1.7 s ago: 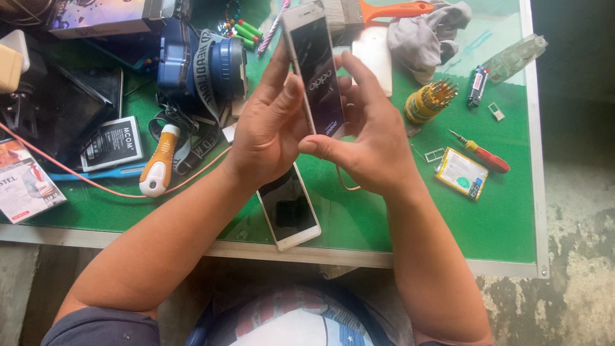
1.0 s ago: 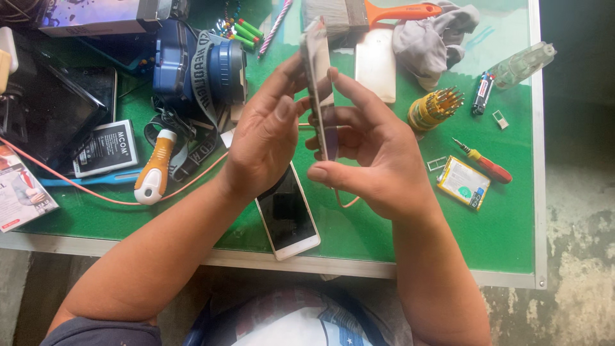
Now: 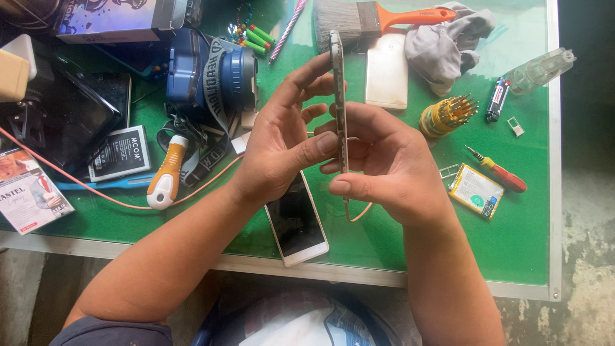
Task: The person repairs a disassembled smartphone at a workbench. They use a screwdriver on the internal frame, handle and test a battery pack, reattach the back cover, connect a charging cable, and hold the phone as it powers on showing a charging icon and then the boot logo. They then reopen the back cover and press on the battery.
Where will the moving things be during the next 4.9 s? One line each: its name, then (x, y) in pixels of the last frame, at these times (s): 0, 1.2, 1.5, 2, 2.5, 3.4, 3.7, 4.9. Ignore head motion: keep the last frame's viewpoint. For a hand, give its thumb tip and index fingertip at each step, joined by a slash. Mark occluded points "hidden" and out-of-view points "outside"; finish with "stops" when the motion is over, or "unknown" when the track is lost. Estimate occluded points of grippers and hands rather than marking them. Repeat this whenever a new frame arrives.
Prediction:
white Oppo smartphone with open back: (340, 108) (331, 104) (333, 105) (331, 104) (331, 104) (329, 104) (329, 103) (320, 103)
left hand: (333, 147)/(326, 66) (319, 141)/(327, 74) (319, 142)/(330, 78) (319, 142)/(330, 83) (320, 140)/(331, 83) (319, 139)/(329, 83) (316, 128)/(334, 86) (291, 86)/(323, 83)
right hand: (336, 186)/(328, 109) (324, 184)/(329, 111) (322, 184)/(329, 111) (321, 185)/(330, 110) (320, 183)/(331, 111) (320, 185)/(332, 110) (318, 180)/(335, 108) (362, 137)/(344, 106)

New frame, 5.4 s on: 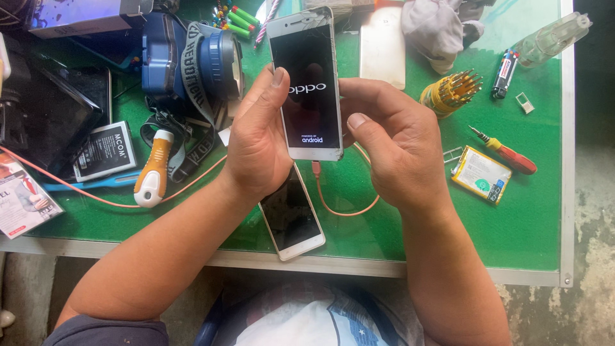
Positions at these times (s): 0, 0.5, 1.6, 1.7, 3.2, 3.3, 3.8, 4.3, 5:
white Oppo smartphone with open back: (307, 85) (306, 86) (303, 104) (304, 104) (313, 109) (309, 107) (282, 88) (288, 89) (297, 100)
pink charging cable: (363, 211) (363, 213) (377, 203) (379, 211) (372, 191) (370, 198) (366, 199) (365, 198) (369, 214)
left hand: (277, 71)/(307, 57) (301, 88)/(309, 64) (323, 137)/(318, 62) (323, 134)/(321, 63) (336, 145)/(314, 65) (326, 142)/(327, 69) (257, 109)/(324, 72) (259, 110)/(334, 76) (277, 119)/(339, 79)
right hand: (355, 119)/(332, 88) (353, 118)/(332, 92) (358, 114)/(352, 114) (349, 121)/(346, 123) (353, 122)/(340, 125) (352, 124)/(338, 125) (352, 121)/(340, 120) (353, 117)/(338, 120) (336, 141)/(331, 77)

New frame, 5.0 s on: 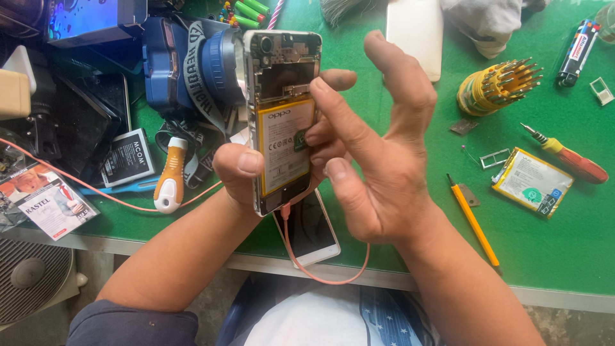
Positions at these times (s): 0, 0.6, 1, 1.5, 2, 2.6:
white Oppo smartphone with open back: (283, 121) (269, 115) (264, 110) (290, 131) (292, 128) (290, 126)
left hand: (252, 157)/(342, 80) (250, 146)/(329, 67) (241, 147)/(322, 65) (260, 169)/(345, 100) (253, 160)/(340, 95) (253, 160)/(338, 101)
right hand: (334, 163)/(324, 87) (317, 178)/(286, 130) (319, 189)/(279, 156) (326, 187)/(294, 139) (317, 189)/(286, 144) (316, 187)/(285, 146)

